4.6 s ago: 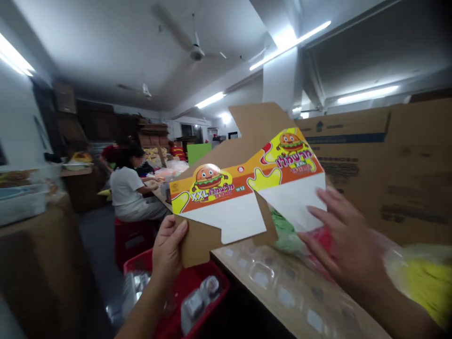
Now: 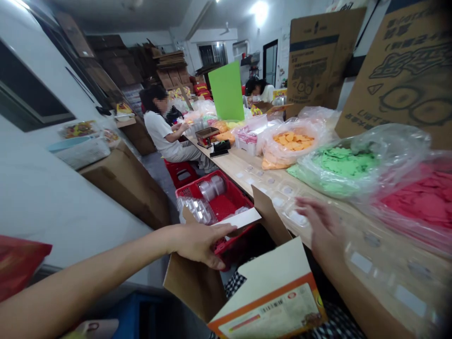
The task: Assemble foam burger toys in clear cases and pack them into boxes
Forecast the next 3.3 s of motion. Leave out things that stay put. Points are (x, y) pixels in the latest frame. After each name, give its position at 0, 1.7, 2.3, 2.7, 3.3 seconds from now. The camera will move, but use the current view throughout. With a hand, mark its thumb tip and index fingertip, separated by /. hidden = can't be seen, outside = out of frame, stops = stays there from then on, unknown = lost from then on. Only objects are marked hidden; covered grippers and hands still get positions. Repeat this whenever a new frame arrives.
orange burger-print cardboard box: (247, 273) (279, 306) (284, 310) (287, 313) (278, 315)

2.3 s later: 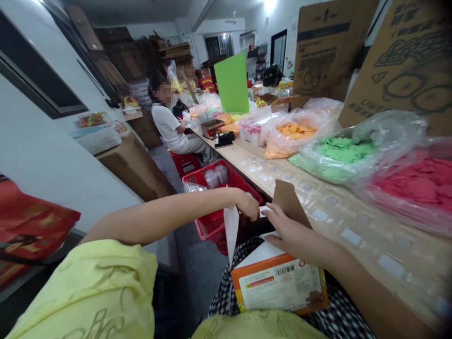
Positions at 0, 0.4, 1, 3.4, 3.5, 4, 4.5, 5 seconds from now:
orange burger-print cardboard box: (275, 259) (277, 259) (270, 254) (253, 247) (255, 245) (244, 253) (241, 247) (256, 256)
left hand: (253, 219)/(259, 227) (261, 210)/(265, 214) (212, 198)/(226, 206) (245, 188)/(240, 193) (241, 189)/(240, 189) (250, 230)/(248, 231) (243, 213)/(245, 213) (224, 237)/(233, 240)
right hand: (270, 234)/(264, 222) (266, 227)/(264, 217) (254, 228)/(251, 222) (258, 240)/(263, 254) (258, 234)/(264, 250) (240, 232)/(250, 250) (224, 211)/(246, 225) (237, 207)/(239, 204)

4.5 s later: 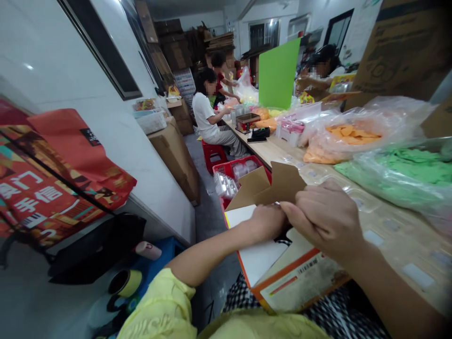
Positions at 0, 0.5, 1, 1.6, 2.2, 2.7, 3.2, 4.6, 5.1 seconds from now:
orange burger-print cardboard box: (286, 247) (293, 260) (293, 256) (296, 255) (293, 250) (292, 248) (298, 245) (281, 258) (291, 252)
left hand: (284, 213)/(284, 214) (260, 233)/(267, 238) (259, 229)/(264, 229) (269, 225)/(281, 229) (265, 215)/(272, 213) (257, 211)/(258, 213) (253, 202)/(255, 204) (259, 207)/(259, 214) (258, 202)/(261, 202)
right hand: (283, 207)/(305, 226) (275, 206)/(278, 204) (284, 240)/(283, 243) (296, 235)/(297, 240) (295, 227)/(291, 229) (297, 234)/(303, 248) unknown

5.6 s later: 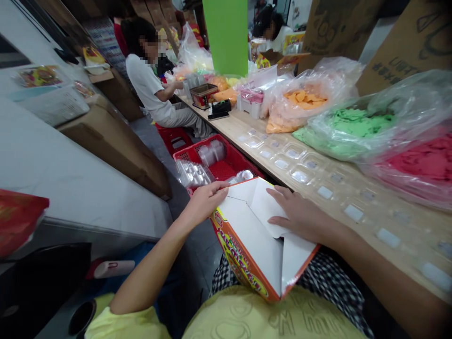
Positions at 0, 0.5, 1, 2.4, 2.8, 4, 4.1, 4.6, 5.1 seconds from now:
orange burger-print cardboard box: (263, 235) (275, 234) (270, 232) (250, 192) (237, 203) (252, 196) stops
left hand: (228, 190)/(232, 188) (225, 190)/(226, 180) (254, 209)/(260, 210) (243, 261)/(231, 244) (258, 244)/(254, 245) (241, 203)/(243, 197) (240, 204)/(243, 196) (245, 198)/(242, 194) (247, 199)/(244, 194)
right hand: (270, 217)/(268, 190) (295, 217)/(287, 179) (273, 212)/(274, 199) unknown

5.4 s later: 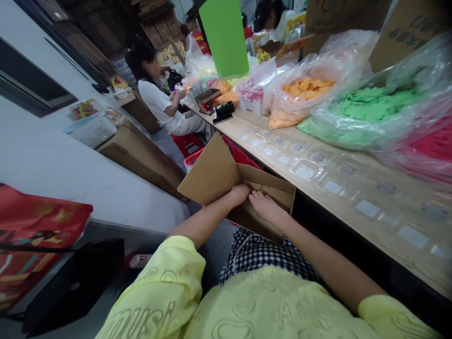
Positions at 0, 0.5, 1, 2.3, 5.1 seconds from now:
orange burger-print cardboard box: (253, 200) (249, 197) (245, 197) (245, 188) hidden
stack of clear plastic trays: hidden hidden hidden (202, 176) (210, 181)
left hand: (252, 198)/(250, 193) (258, 200)/(254, 199) (240, 236)/(244, 232) (197, 178)/(192, 174) (206, 166)/(202, 165)
right hand: (258, 204)/(252, 199) (277, 181)/(276, 175) (276, 176)/(277, 178) (275, 190)/(277, 190) unknown

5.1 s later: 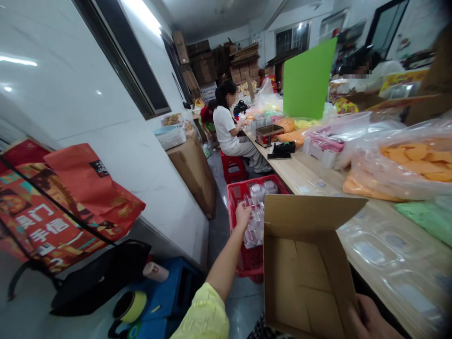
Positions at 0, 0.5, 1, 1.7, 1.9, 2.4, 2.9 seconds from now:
orange burger-print cardboard box: hidden hidden (314, 280) (314, 280) (314, 280) (316, 271) (319, 267)
clear plastic insert tray: (253, 215) (217, 194) (328, 303) (305, 272) (305, 270) (312, 275) (305, 272)
left hand: (253, 207)/(248, 202) (224, 213)/(214, 203) outside (263, 265)/(256, 249) (269, 271)/(260, 252) (288, 291)/(277, 259) (277, 287)/(274, 260)

